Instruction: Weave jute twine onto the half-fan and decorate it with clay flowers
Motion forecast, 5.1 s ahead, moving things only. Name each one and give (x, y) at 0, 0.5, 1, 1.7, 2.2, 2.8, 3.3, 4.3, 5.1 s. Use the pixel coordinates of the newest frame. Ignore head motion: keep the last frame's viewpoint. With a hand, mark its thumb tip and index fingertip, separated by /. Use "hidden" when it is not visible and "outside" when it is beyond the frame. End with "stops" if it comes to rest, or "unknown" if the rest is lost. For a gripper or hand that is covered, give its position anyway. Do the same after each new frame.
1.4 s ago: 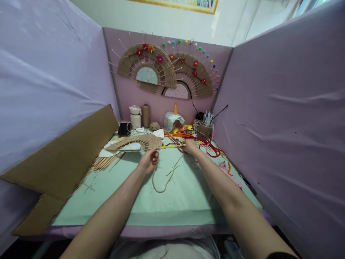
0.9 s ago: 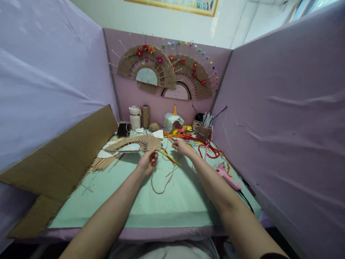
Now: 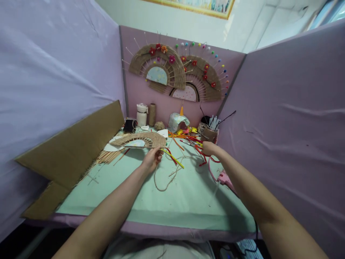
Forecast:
yellow-handled scissors: (198, 146) (186, 159) (177, 155) (179, 155) (193, 146) (192, 149) stops
length of jute twine: (161, 189) (161, 189) (161, 189) (161, 189) (160, 189) (160, 189) (160, 189) (160, 189) (158, 180)
right hand: (202, 151)/(203, 151) (188, 164)/(193, 163) (180, 160)/(185, 159) (181, 160)/(187, 160) (194, 149)/(197, 150) (171, 144)/(168, 151) (165, 152)/(165, 155) (169, 152)/(167, 152) (171, 169)/(172, 163)

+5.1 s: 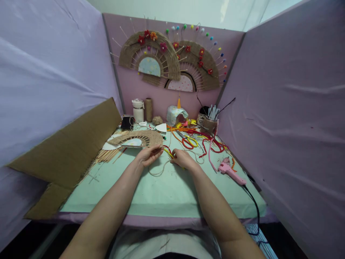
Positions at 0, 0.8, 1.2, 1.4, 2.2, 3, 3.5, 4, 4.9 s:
pink hot glue gun: (227, 169) (227, 169) (227, 169) (227, 169) (227, 169) (228, 167) (187, 158) (173, 164) (169, 164)
right hand: (170, 163)/(171, 157) (167, 145)/(165, 147) (164, 147)/(163, 149) (165, 147)/(165, 149) (175, 142)/(174, 146) (228, 168)/(231, 169) (187, 164)/(182, 165) (174, 168)/(172, 170) (171, 170)/(170, 171)

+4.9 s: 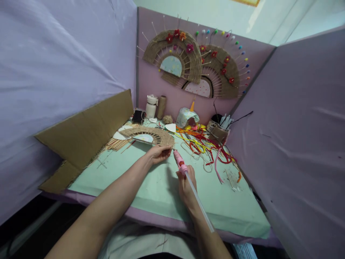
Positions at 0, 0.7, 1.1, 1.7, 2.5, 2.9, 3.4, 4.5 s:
pink hot glue gun: (181, 164) (198, 163) (229, 177) (231, 179) stops
right hand: (180, 171)/(177, 171) (197, 169)/(197, 170) (231, 181)/(233, 180) (176, 149)/(175, 153) (173, 152)/(172, 155) (175, 149)/(173, 152) (176, 147)/(175, 148) (174, 150)/(174, 151)

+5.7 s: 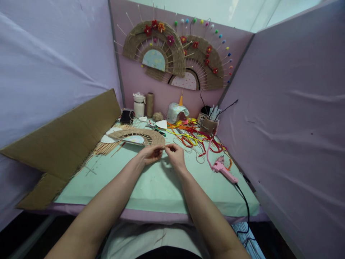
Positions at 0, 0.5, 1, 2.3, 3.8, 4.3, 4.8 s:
pink hot glue gun: (221, 168) (221, 168) (221, 168) (212, 158) (184, 156) (185, 155) (187, 156)
left hand: (163, 147)/(162, 146) (162, 146)/(163, 146) (163, 148)/(163, 147) (160, 146)/(164, 147) (161, 147)/(164, 148) (161, 148)/(162, 147) (157, 142)/(159, 140)
right hand: (166, 147)/(164, 147) (170, 145)/(167, 146) (180, 145)/(178, 146) (213, 164)/(206, 163) (187, 159)/(178, 163) (187, 159)/(179, 163) (191, 161)/(179, 162)

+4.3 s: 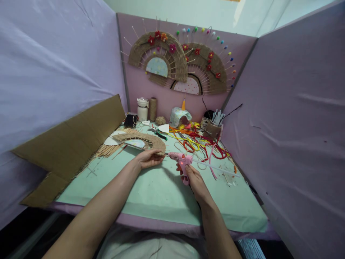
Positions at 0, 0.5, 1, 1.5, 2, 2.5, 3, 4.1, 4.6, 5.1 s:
woven jute half-fan: (139, 140) (140, 135) (149, 134) stops
pink hot glue gun: (183, 160) (186, 161) (183, 170) stops
left hand: (161, 152)/(161, 151) (156, 146)/(159, 144) (155, 148)/(160, 148) stops
right hand: (185, 164)/(178, 169) (189, 166)/(178, 167) (187, 175)/(175, 177) stops

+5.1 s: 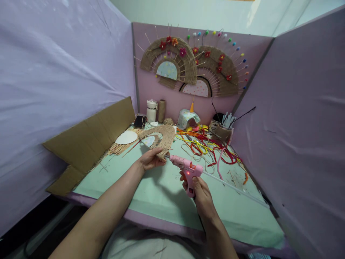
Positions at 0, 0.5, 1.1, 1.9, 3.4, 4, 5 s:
woven jute half-fan: (158, 136) (158, 136) (158, 136) (158, 136) (157, 135) (151, 133) (147, 132)
pink hot glue gun: (189, 169) (189, 170) (188, 170) (190, 170) (242, 187) stops
left hand: (163, 149)/(168, 150) (163, 149)/(168, 149) (163, 149)/(168, 150) (163, 149)/(168, 150) (163, 148)/(169, 149) (170, 150)/(171, 147) (172, 151)/(173, 145)
right hand: (193, 176)/(181, 176) (193, 177)/(182, 177) (193, 177)/(181, 179) (194, 177)/(183, 178) (164, 162)/(166, 159) (171, 159)/(172, 158) (175, 160)/(174, 161)

